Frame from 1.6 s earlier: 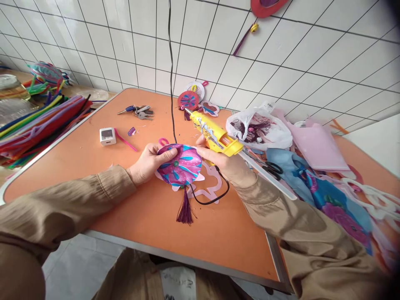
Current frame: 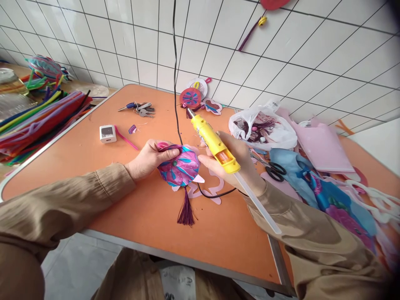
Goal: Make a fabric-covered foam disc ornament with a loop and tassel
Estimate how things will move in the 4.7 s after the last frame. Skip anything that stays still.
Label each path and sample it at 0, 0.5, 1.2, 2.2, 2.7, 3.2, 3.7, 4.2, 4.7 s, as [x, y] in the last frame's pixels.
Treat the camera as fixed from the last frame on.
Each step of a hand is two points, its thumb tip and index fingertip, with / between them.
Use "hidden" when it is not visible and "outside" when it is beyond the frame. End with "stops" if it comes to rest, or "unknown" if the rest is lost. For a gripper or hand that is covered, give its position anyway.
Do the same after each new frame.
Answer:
purple floral fabric ornament with pink foam backing and tassel: [179, 166] [180, 167] [180, 165] [178, 157] [178, 158] [178, 162] stops
yellow hot glue gun: [213, 142] [208, 139] [218, 142] [185, 183] [183, 187] [225, 164] [219, 172] [213, 177] [212, 177]
left hand: [187, 154]/[177, 160] [190, 154]/[177, 162] [188, 149]/[180, 156] [186, 149]/[178, 156] [192, 161]/[179, 163] [187, 154]/[176, 156] stops
right hand: [200, 156]/[211, 153] [191, 155]/[207, 149] [197, 151]/[209, 150] [192, 163]/[188, 167] [188, 165]/[184, 171] [209, 162]/[207, 162] [204, 175]/[207, 179] [203, 179]/[213, 183] [207, 177]/[222, 187]

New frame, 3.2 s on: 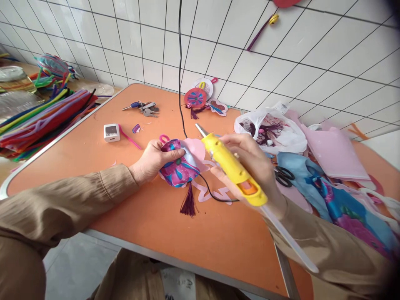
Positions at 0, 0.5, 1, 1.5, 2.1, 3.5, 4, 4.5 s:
yellow hot glue gun: [231, 167] [224, 175] [218, 180] [217, 179] [218, 177] [223, 172] [227, 154] [232, 135]
left hand: [191, 155]/[180, 157] [194, 157]/[182, 156] [194, 157]/[183, 156] [193, 158]/[183, 157] [193, 155]/[182, 156] [189, 150]/[174, 152] [190, 145]/[177, 154] [191, 145]/[183, 159]
right hand: [214, 164]/[212, 165] [208, 178]/[212, 181] [207, 182]/[217, 187] [211, 180]/[227, 191] [210, 177]/[219, 185] [217, 171]/[233, 182] unknown

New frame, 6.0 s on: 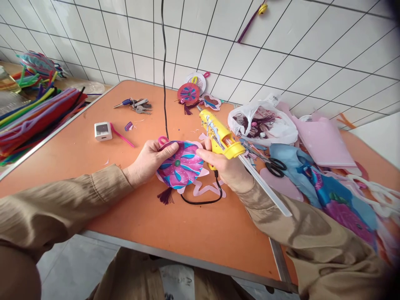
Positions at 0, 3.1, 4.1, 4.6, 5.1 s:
purple floral fabric ornament with pink foam backing and tassel: [181, 164] [188, 172] [185, 167] [184, 163] [181, 163]
yellow hot glue gun: [220, 135] [209, 151] [213, 151] [227, 148] [219, 166]
left hand: [184, 144]/[175, 159] [194, 164]/[186, 163] [191, 160]/[181, 158] [186, 151]/[179, 157] [186, 151]/[180, 156]
right hand: [194, 149]/[211, 155] [198, 154]/[200, 156] [197, 161]/[197, 158] [203, 156]/[206, 153] [201, 173]/[208, 179]

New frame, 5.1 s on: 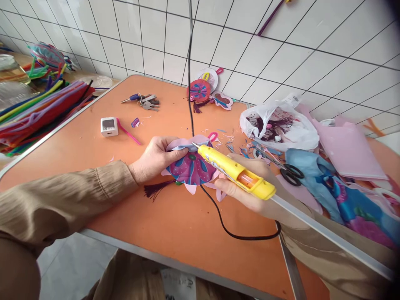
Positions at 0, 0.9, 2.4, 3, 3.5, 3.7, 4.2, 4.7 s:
purple floral fabric ornament with pink foam backing and tassel: [190, 164] [192, 165] [191, 164] [191, 165] [196, 166] [198, 170] [197, 173] [196, 173]
yellow hot glue gun: [233, 171] [230, 169] [226, 170] [223, 178] [228, 145] [229, 130] [216, 135] [220, 135]
left hand: [196, 151]/[189, 156] [198, 153]/[188, 157] [197, 152]/[189, 157] [197, 156]/[189, 157] [197, 160]/[193, 162] [198, 164]/[192, 165] [198, 167]/[191, 168] [199, 168]/[191, 168]

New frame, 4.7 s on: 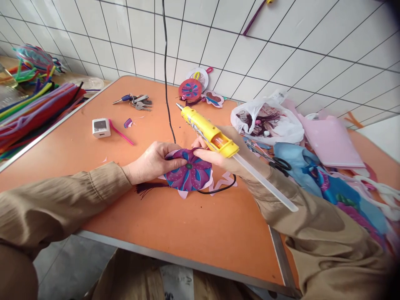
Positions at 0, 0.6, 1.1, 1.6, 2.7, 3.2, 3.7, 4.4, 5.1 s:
purple floral fabric ornament with pink foam backing and tassel: [188, 170] [190, 160] [189, 173] [187, 169] [185, 168] [185, 173] [182, 171] [183, 172] [182, 162]
yellow hot glue gun: [209, 133] [217, 123] [209, 135] [207, 135] [215, 131] [205, 142] [201, 152] [197, 153] [223, 158]
left hand: [190, 164]/[183, 165] [192, 162]/[185, 159] [192, 167]/[185, 166] [191, 166]/[187, 163] [189, 159]/[173, 160] [187, 162]/[177, 164] [188, 160]/[180, 158] [191, 167]/[183, 158] [180, 152]/[173, 155]
right hand: [194, 150]/[204, 147] [198, 144]/[213, 142] [198, 152]/[205, 148] [193, 153]/[204, 151] [194, 148]/[202, 146] [191, 154]/[199, 151] [190, 158]/[193, 158] [186, 160]/[188, 159] [202, 169]/[214, 173]

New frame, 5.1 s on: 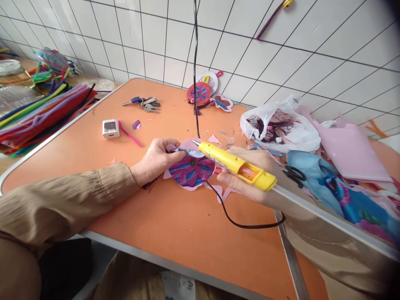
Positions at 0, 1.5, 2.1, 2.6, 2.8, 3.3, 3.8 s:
yellow hot glue gun: [235, 165] [225, 170] [223, 171] [222, 172] stops
left hand: [189, 156]/[182, 158] [194, 153]/[189, 155] [195, 155]/[192, 155] [195, 154]/[193, 154] [197, 155]/[193, 156] stops
right hand: [212, 175]/[224, 179] [209, 176]/[230, 181] [213, 175]/[231, 180] [215, 174]/[230, 181] [217, 175]/[229, 182] [213, 179]/[232, 182] [216, 179]/[236, 184]

